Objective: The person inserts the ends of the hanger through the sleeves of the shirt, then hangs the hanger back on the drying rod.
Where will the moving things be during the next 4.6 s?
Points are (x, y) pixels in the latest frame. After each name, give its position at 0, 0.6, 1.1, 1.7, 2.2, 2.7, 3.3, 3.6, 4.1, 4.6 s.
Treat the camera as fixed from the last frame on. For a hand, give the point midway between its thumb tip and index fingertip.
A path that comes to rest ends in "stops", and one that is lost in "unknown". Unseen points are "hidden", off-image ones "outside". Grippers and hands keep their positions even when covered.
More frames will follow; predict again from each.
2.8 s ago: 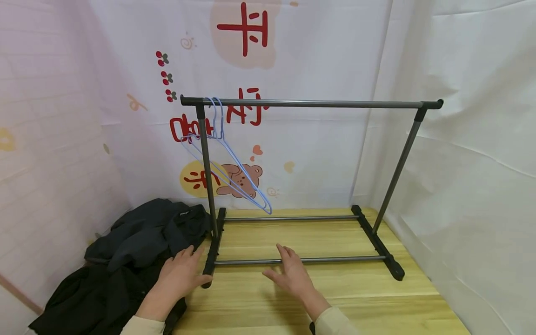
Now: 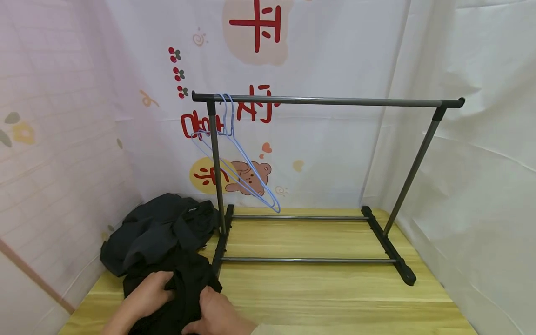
black button-up shirt: (183, 290) (235, 258) (279, 263) (278, 267) (279, 268) (283, 265) (275, 281) stops
left hand: (183, 290) (234, 250) (263, 242) (241, 246) (239, 245) (232, 236) (231, 251) (254, 241) (264, 243) (256, 235)
right hand: (190, 308) (246, 254) (302, 243) (310, 270) (320, 268) unknown

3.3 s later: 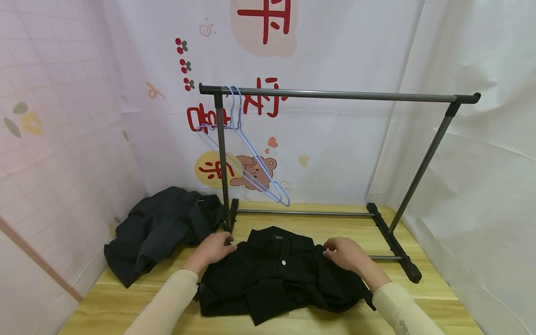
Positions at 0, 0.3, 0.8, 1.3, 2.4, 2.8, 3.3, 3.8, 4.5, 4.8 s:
light blue wire hanger: (249, 154) (249, 154) (249, 154) (249, 154) (249, 154) (248, 154) (247, 155) (251, 148) (305, 148) (336, 180)
left hand: (236, 246) (259, 236) (269, 238) (261, 230) (248, 242) (252, 245) (252, 237) stops
right hand: (324, 252) (301, 236) (294, 243) (290, 246) (283, 177) (264, 163) (257, 165) (263, 157) (339, 162) (374, 188)

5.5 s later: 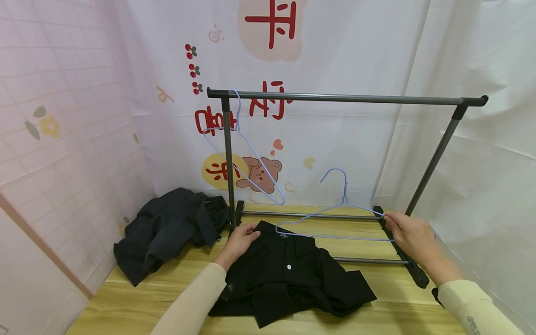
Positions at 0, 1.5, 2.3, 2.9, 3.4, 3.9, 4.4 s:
black button-up shirt: (287, 277) (292, 273) (297, 267) (308, 264) stops
light blue wire hanger: (342, 219) (297, 232) (319, 227) (339, 223) (351, 220) (356, 222) (352, 224)
left hand: (261, 231) (292, 231) (270, 241) (250, 246) (238, 228) (224, 260) (226, 261)
right hand: (387, 218) (306, 225) (320, 233) (339, 225) (350, 222) (357, 223) (352, 226)

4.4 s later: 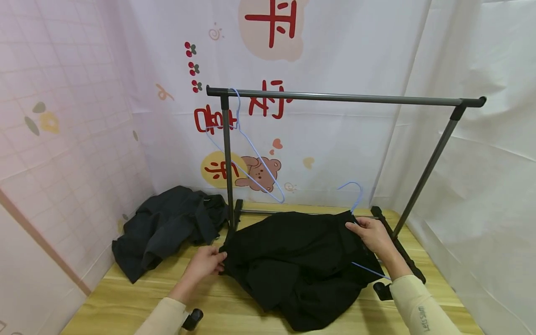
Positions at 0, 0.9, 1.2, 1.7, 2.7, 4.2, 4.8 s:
black button-up shirt: (303, 265) (295, 260) (295, 260) (296, 258) (290, 262) (288, 272) (284, 269)
light blue wire hanger: (349, 225) (352, 227) (352, 227) (353, 227) (338, 224) (298, 232) (283, 228)
left hand: (223, 261) (191, 251) (174, 271) (149, 229) (227, 225) (296, 230) (276, 229)
right hand: (349, 227) (351, 224) (352, 225) (351, 228) (335, 224) (296, 232) (328, 234)

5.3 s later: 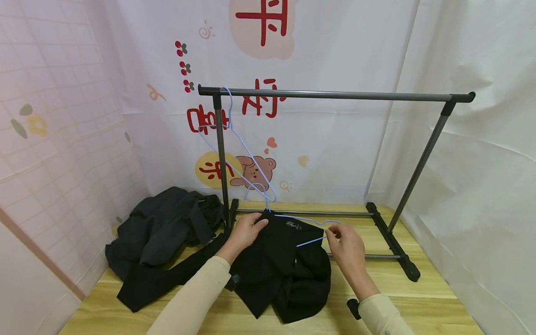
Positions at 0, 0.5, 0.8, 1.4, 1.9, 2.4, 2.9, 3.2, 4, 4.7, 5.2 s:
black button-up shirt: (279, 265) (277, 265) (279, 265) (278, 266) (277, 266) (278, 263) (277, 261) (279, 262) (278, 262) (282, 263) (295, 257)
light blue wire hanger: (273, 222) (273, 222) (274, 223) (272, 224) (271, 224) (264, 224) (263, 222) (267, 225) (264, 226) (280, 231) (311, 220)
left hand: (268, 222) (269, 223) (269, 226) (268, 227) (268, 227) (261, 227) (260, 226) (261, 229) (267, 230) (272, 238) (252, 235)
right hand: (326, 233) (299, 262) (319, 259) (310, 234) (309, 245) (334, 237) (342, 224) (341, 225) (318, 221) (314, 236) (346, 223)

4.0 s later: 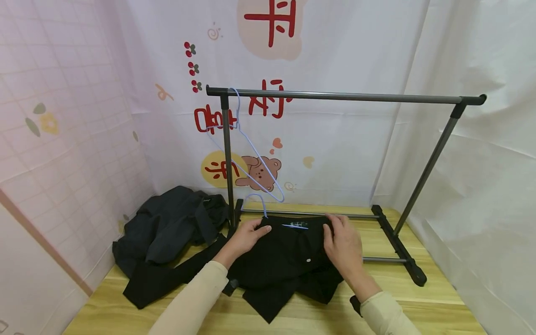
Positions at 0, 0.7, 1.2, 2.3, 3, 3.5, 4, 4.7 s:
black button-up shirt: (283, 262) (287, 264) (300, 258) (296, 260) (297, 260) (301, 255) (308, 244) (318, 231)
light blue wire hanger: (270, 226) (285, 231) (316, 221) (297, 221) (301, 222) (316, 215) (344, 201) (369, 186)
left hand: (272, 230) (277, 239) (257, 235) (275, 226) (277, 227) (263, 217) (233, 222) (198, 208)
right hand: (324, 222) (320, 237) (351, 225) (340, 241) (330, 240) (349, 234) (368, 224) (385, 214)

